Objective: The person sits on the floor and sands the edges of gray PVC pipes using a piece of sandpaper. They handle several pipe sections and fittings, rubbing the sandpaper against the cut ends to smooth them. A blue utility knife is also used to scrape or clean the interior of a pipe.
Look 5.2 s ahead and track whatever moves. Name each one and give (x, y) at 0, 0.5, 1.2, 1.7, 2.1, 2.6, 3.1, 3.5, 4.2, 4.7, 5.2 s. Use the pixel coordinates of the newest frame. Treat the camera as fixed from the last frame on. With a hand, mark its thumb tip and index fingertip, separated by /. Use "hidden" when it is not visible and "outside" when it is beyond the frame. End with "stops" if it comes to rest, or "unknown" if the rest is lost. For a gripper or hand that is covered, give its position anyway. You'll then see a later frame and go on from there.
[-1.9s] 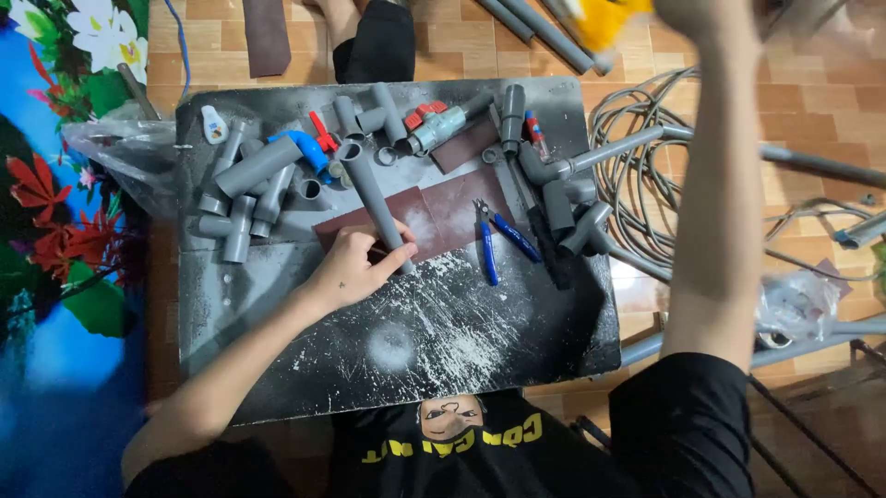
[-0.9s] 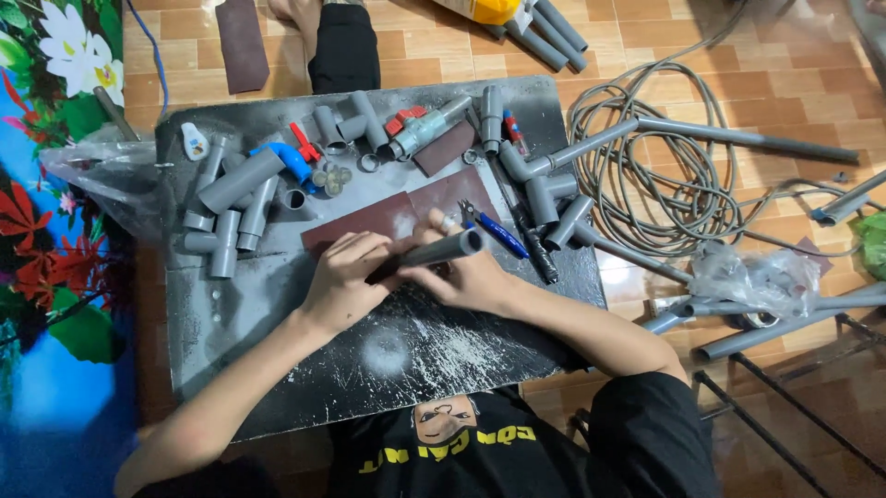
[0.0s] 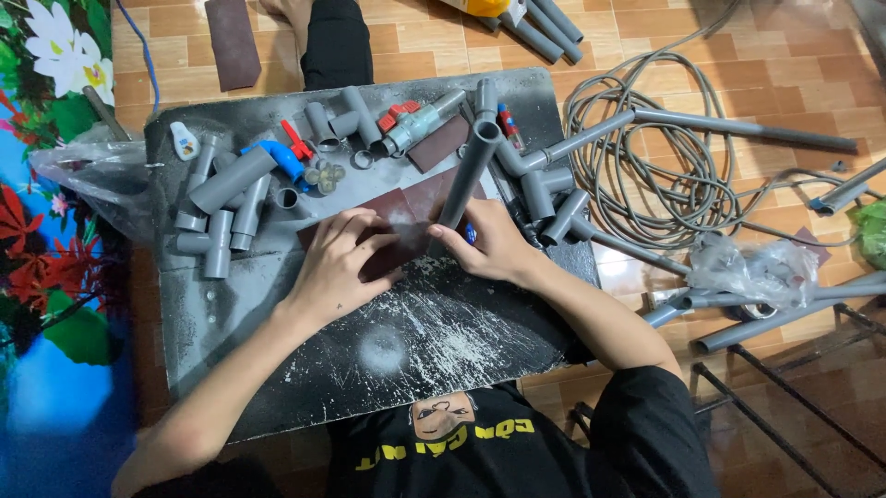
gray PVC pipe section: (467, 180) (455, 176) (471, 169) (474, 169) (475, 168) (474, 173) (454, 170) (466, 181) (417, 229) stops
left hand: (401, 267)/(398, 236) (400, 267)/(395, 239) (400, 268)/(396, 241) (400, 270)/(396, 240) (399, 271)/(394, 234) (395, 271)/(396, 235) (397, 271)/(393, 235) (396, 273)/(382, 229) (387, 268)/(374, 237) stops
right hand: (434, 224)/(430, 218) (432, 223)/(429, 217) (438, 217)/(432, 208) (440, 215)/(434, 209) (439, 217)/(434, 209) (438, 221)/(433, 200) (432, 230)/(422, 202) (426, 215)/(423, 203) (406, 253)/(398, 234) (411, 260)/(407, 239) (411, 264)/(409, 239)

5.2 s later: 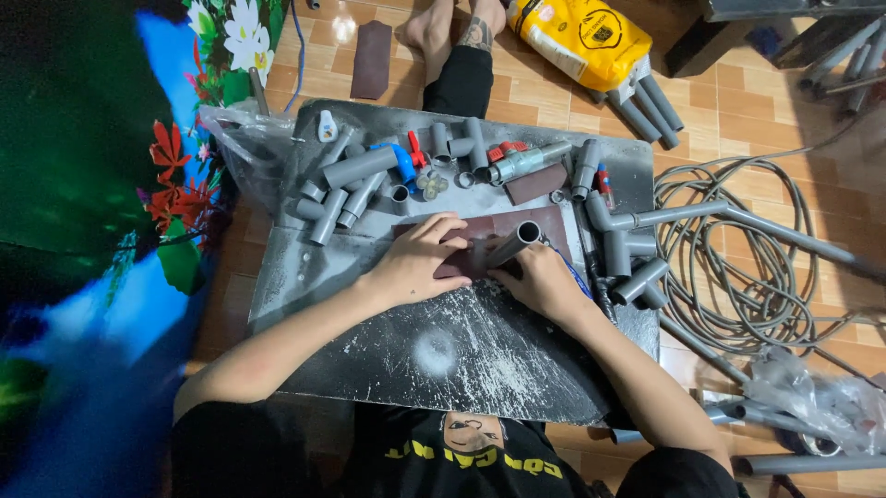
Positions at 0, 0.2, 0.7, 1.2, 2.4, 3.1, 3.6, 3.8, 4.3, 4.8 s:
gray PVC pipe section: (509, 246) (509, 248) (502, 276) (507, 240) stops

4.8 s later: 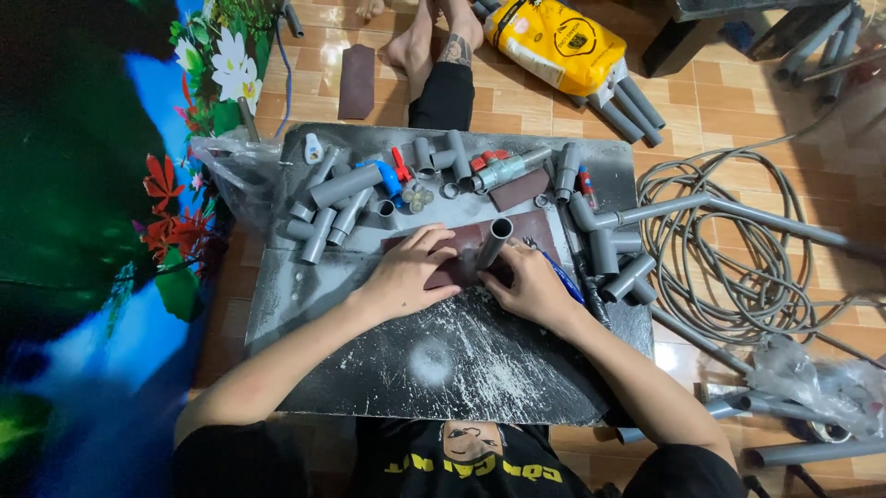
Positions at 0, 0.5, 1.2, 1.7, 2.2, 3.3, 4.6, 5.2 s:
right hand: (485, 278)/(489, 267) (482, 278)/(489, 266) (480, 275)/(489, 264) (476, 277)/(490, 265) (477, 277)/(490, 267) (481, 281)/(490, 266) (471, 276)/(472, 271) (471, 280)/(481, 277)

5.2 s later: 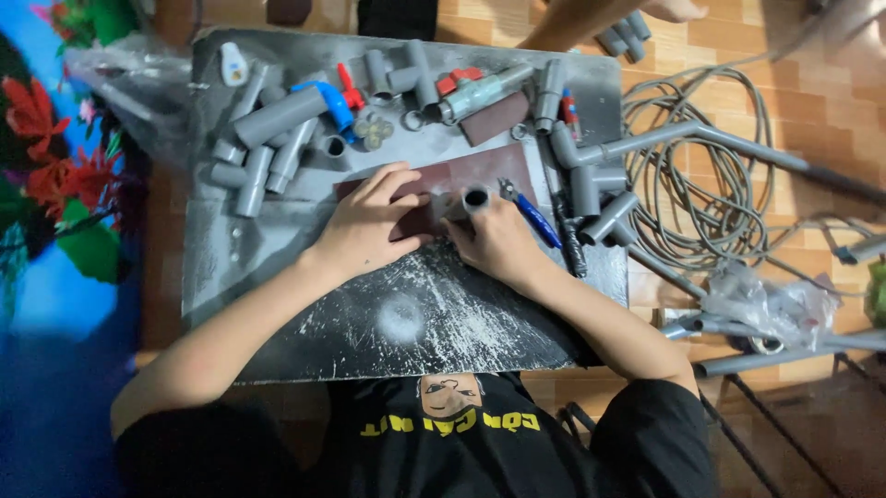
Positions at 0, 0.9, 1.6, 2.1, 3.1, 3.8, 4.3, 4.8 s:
gray PVC pipe section: (467, 205) (438, 185) (438, 191) (439, 192) (426, 183) (427, 198) (428, 192) (426, 181)
right hand: (447, 228)/(460, 225) (449, 218)/(455, 191) (446, 221)/(455, 199) (442, 223)/(451, 202) stops

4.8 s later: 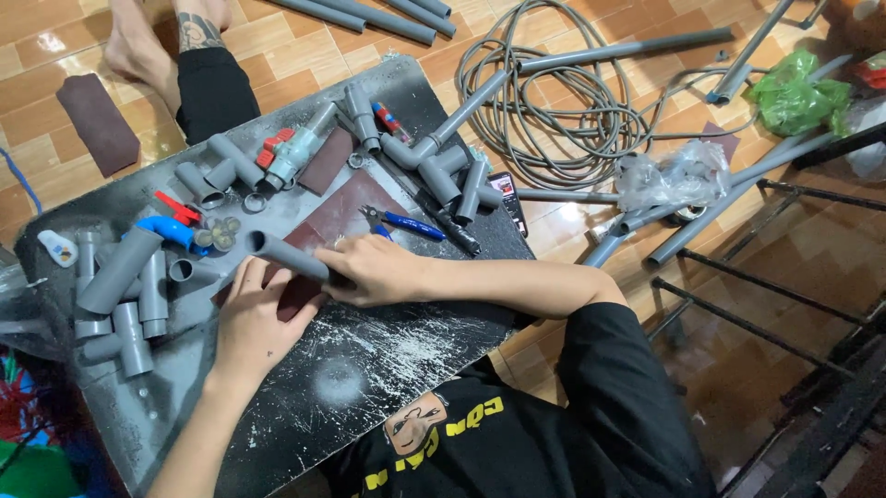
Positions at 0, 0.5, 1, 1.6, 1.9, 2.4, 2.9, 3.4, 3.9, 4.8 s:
gray PVC pipe section: (292, 257) (294, 258) (297, 259) (306, 267) (308, 270) (297, 268) (305, 256) (312, 253) (297, 257) (300, 264)

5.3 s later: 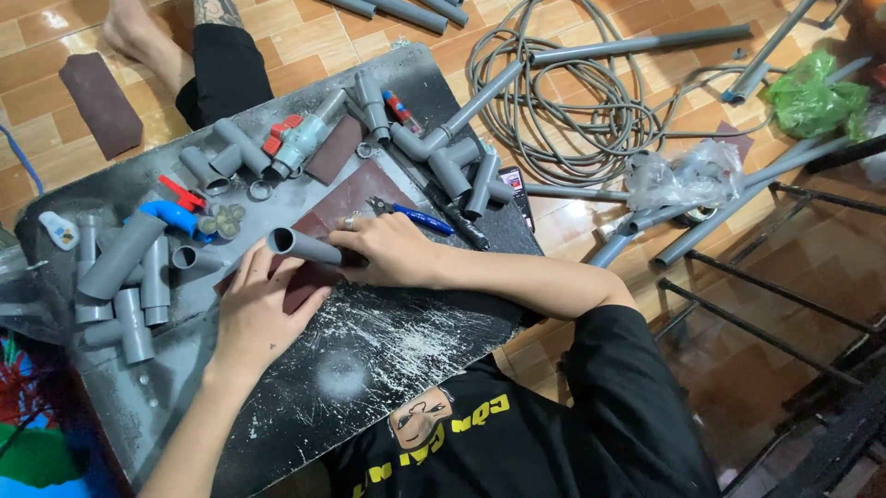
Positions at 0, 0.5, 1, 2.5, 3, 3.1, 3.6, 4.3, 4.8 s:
gray PVC pipe section: (310, 249) (309, 252) (312, 248) (329, 246) (301, 238) stops
right hand: (346, 269)/(330, 241) (345, 272)/(329, 240) (348, 269)/(332, 242) (326, 261)/(318, 225) (342, 265)/(320, 226) (343, 266)/(320, 225) (347, 266)/(326, 229) (341, 269)/(328, 234) (339, 271)/(329, 240)

